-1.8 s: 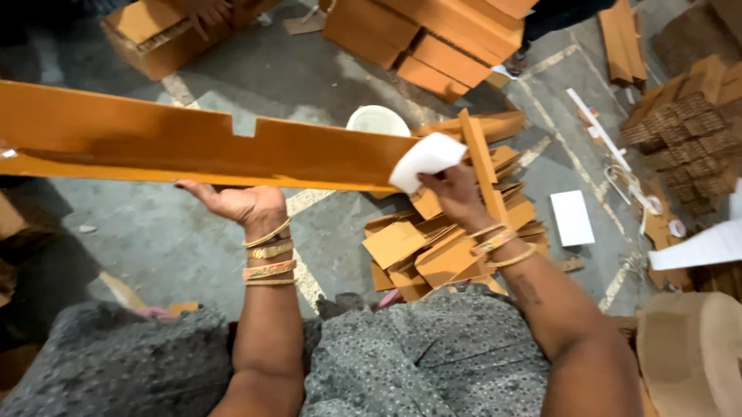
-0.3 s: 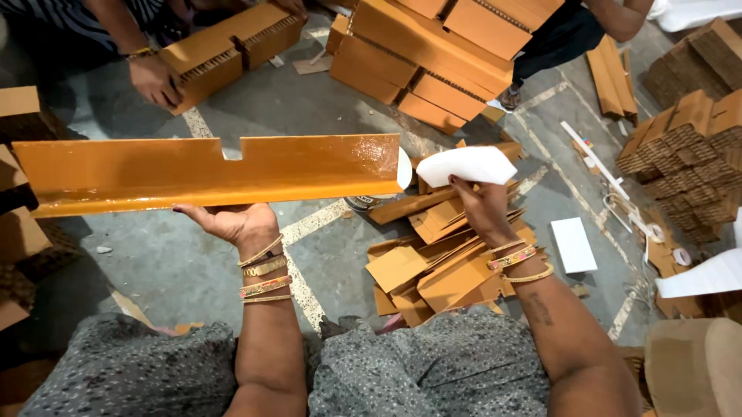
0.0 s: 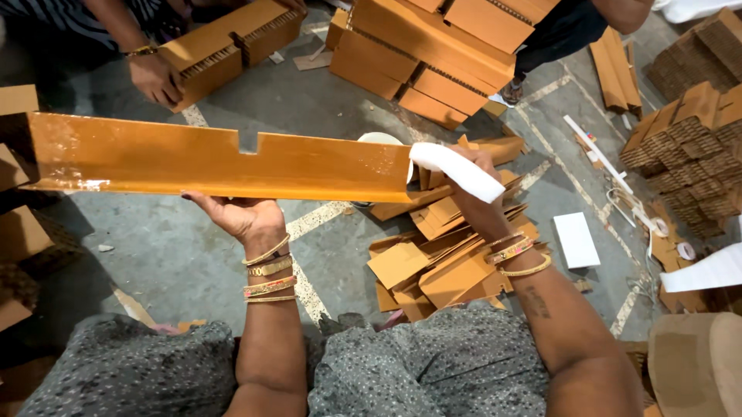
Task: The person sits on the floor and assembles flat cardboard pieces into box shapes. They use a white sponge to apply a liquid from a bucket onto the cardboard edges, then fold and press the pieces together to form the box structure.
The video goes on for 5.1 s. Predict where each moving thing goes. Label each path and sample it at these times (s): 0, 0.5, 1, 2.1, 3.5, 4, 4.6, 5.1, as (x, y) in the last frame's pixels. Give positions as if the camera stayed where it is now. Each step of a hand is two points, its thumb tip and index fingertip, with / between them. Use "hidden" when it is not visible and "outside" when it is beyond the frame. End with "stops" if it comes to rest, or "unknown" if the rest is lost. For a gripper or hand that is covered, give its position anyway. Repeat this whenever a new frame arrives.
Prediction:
long notched orange cardboard strip: (241, 168) (263, 170) (296, 170) (324, 168) (303, 177) (265, 165) (277, 165) (281, 166)
white foam sponge: (459, 169) (439, 184) (387, 209) (375, 208) (392, 202) (485, 164) (564, 143) (502, 162)
left hand: (182, 193)/(205, 168) (209, 192)/(225, 169) (253, 187)/(269, 161) (306, 188)/(307, 177) (263, 187)/(275, 170) (216, 179)/(227, 146) (227, 184)/(233, 157) (229, 184)/(242, 155)
right hand: (446, 169)/(448, 156) (424, 176)/(420, 168) (389, 183)/(376, 183) (379, 181)/(362, 181) (391, 199)/(381, 177) (482, 170)/(489, 150) (539, 157)/(544, 147) (487, 178)/(489, 168)

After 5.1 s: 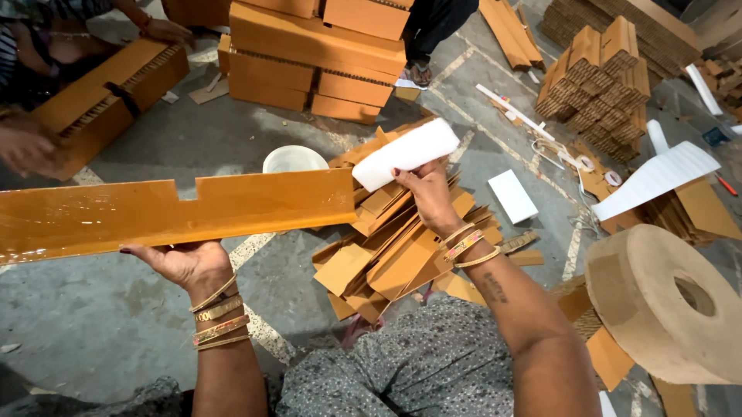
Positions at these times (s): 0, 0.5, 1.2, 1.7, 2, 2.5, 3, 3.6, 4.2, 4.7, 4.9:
long notched orange cardboard strip: (183, 213) (184, 212) (204, 218) (196, 211) (194, 212) (185, 213) (192, 217) (167, 219) (164, 218) (89, 249) (70, 255)
white foam sponge: (406, 153) (424, 151) (409, 162) (401, 163) (402, 161) (429, 146) (392, 193) (413, 176) (388, 194) (380, 162) (358, 161)
left hand: (122, 250)/(137, 213) (125, 250)/(147, 215) (139, 253)/(155, 216) (132, 246)/(155, 211) (127, 246)/(151, 209) (125, 250)/(144, 220) (127, 252)/(151, 219) (105, 260)/(119, 223) (101, 264)/(110, 225) (40, 309)/(43, 263) (25, 322)/(30, 274)
right hand: (396, 172)/(396, 161) (412, 170)/(413, 161) (402, 177)/(399, 169) (396, 179)/(394, 174) (395, 181)/(394, 176) (417, 171)/(415, 161) (365, 198)/(355, 183) (393, 179)/(388, 168) (373, 210)/(366, 194) (371, 184)/(375, 174) (356, 183)/(357, 174)

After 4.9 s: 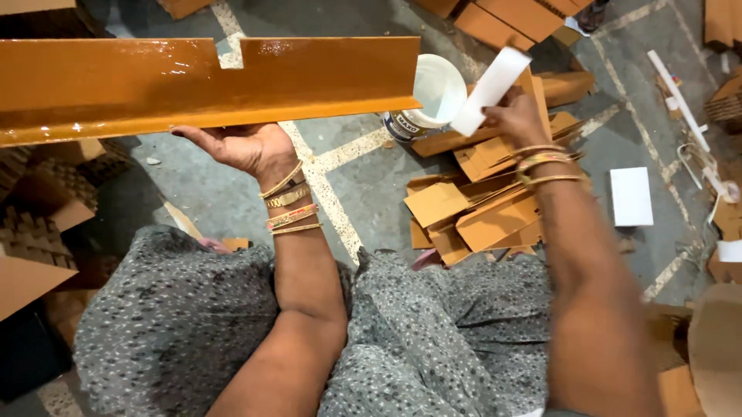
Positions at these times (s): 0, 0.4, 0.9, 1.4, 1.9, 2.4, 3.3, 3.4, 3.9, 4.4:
long notched orange cardboard strip: (220, 86) (250, 114) (258, 103) (249, 77) (339, 70) (384, 93) (435, 103) (431, 106) (423, 104) (407, 89)
white foam sponge: (490, 90) (401, 168) (387, 171) (396, 170) stops
left hand: (178, 134)/(184, 91) (201, 132)/(210, 104) (205, 122)/(216, 96) (192, 105)/(202, 71) (266, 98)/(296, 72) (309, 123)/(335, 114) (421, 165)/(399, 64) (423, 160)/(402, 61) (425, 153)/(401, 51) (418, 129)/(384, 53)
right hand: (486, 115)/(490, 106) (389, 161)/(392, 166) (397, 134)/(395, 141) (459, 35)/(469, 14) (497, 107)/(494, 53) (508, 119)/(523, 17) (461, 153)/(442, 42) (459, 157)/(441, 42) (450, 153)/(431, 47) (422, 112)/(423, 64)

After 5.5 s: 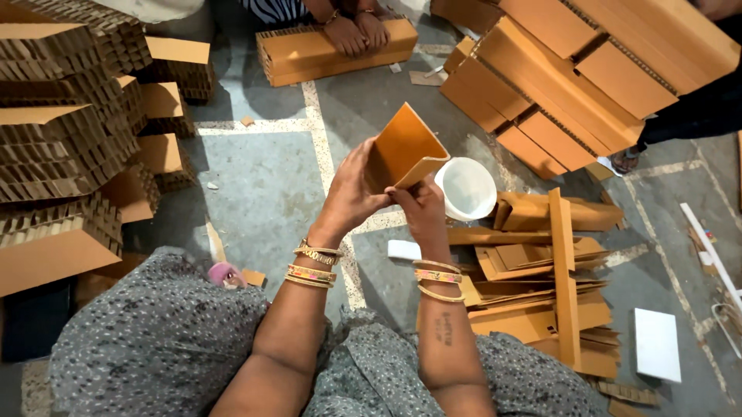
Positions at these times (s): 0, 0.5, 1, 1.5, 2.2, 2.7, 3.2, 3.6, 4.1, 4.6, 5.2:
long notched orange cardboard strip: (400, 156) (398, 151) (393, 152) (380, 148) (280, 131) (318, 122) (392, 92) (399, 93) (402, 93) (397, 78) (409, 91)
left hand: (401, 198)/(376, 136) (395, 184)/(369, 139) (392, 199)/(369, 139) (380, 191)/(351, 145) (315, 158)/(285, 122) (341, 164)/(315, 115) (398, 212)/(376, 139) (397, 198)/(386, 144) (406, 188)/(382, 139) (404, 189)/(389, 129) (413, 187)/(396, 141)
right hand: (392, 190)/(399, 180) (392, 171)/(399, 170) (380, 190)/(383, 183) (370, 183)/(374, 178) (368, 251)/(368, 207) (369, 248)/(375, 204) (381, 218)/(382, 195) (383, 229)/(384, 199) (394, 199)/(398, 189) (388, 211)/(390, 193) (404, 198)/(410, 186)

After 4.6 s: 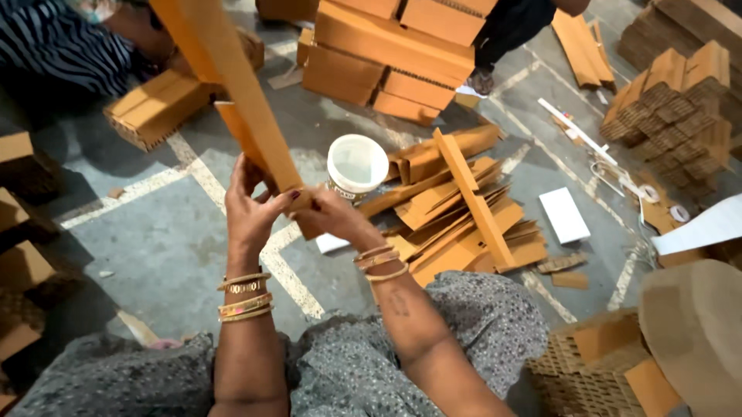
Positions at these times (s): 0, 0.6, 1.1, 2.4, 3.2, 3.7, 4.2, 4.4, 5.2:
long notched orange cardboard strip: (241, 98) (259, 105) (234, 126) (218, 160) (261, 154) (267, 164) (283, 176) (280, 179) (301, 185)
left hand: (295, 193)/(257, 146) (304, 187)/(270, 154) (283, 181)/(239, 144) (310, 189)/(271, 185) (328, 198)/(259, 184) (327, 191)/(283, 179) (335, 197)/(295, 191) (330, 194)/(286, 182) (331, 203)/(299, 191)
right hand: (296, 219)/(291, 203) (303, 200)/(304, 188) (296, 225)/(294, 205) (328, 178)/(325, 192) (342, 172)/(334, 195) (335, 171)/(321, 191) (342, 176)/(335, 199) (340, 178)/(335, 201) (348, 170)/(331, 193)

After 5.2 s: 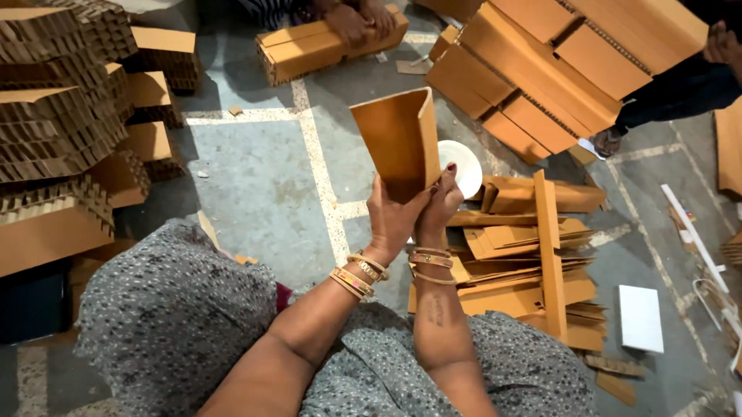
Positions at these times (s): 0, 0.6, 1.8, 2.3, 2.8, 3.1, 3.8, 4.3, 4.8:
long notched orange cardboard strip: (406, 162) (400, 168) (393, 178) (394, 180) (399, 183) (409, 168) (505, 196) (455, 176) (419, 180)
left hand: (431, 190)/(404, 167) (429, 181)/(385, 160) (410, 168)/(371, 130) (414, 172)/(380, 148) (422, 179)/(391, 157) (428, 184)/(364, 120) (385, 217)/(360, 150) (294, 154)/(316, 117) (301, 139)/(305, 104)
right hand: (454, 165)/(426, 181) (440, 163)/(417, 170) (407, 185)/(405, 167) (410, 178)/(409, 168) (416, 180)/(414, 174) (432, 174)/(428, 172) (649, 234)/(662, 212) (588, 215)/(582, 196) (517, 211)/(503, 201)

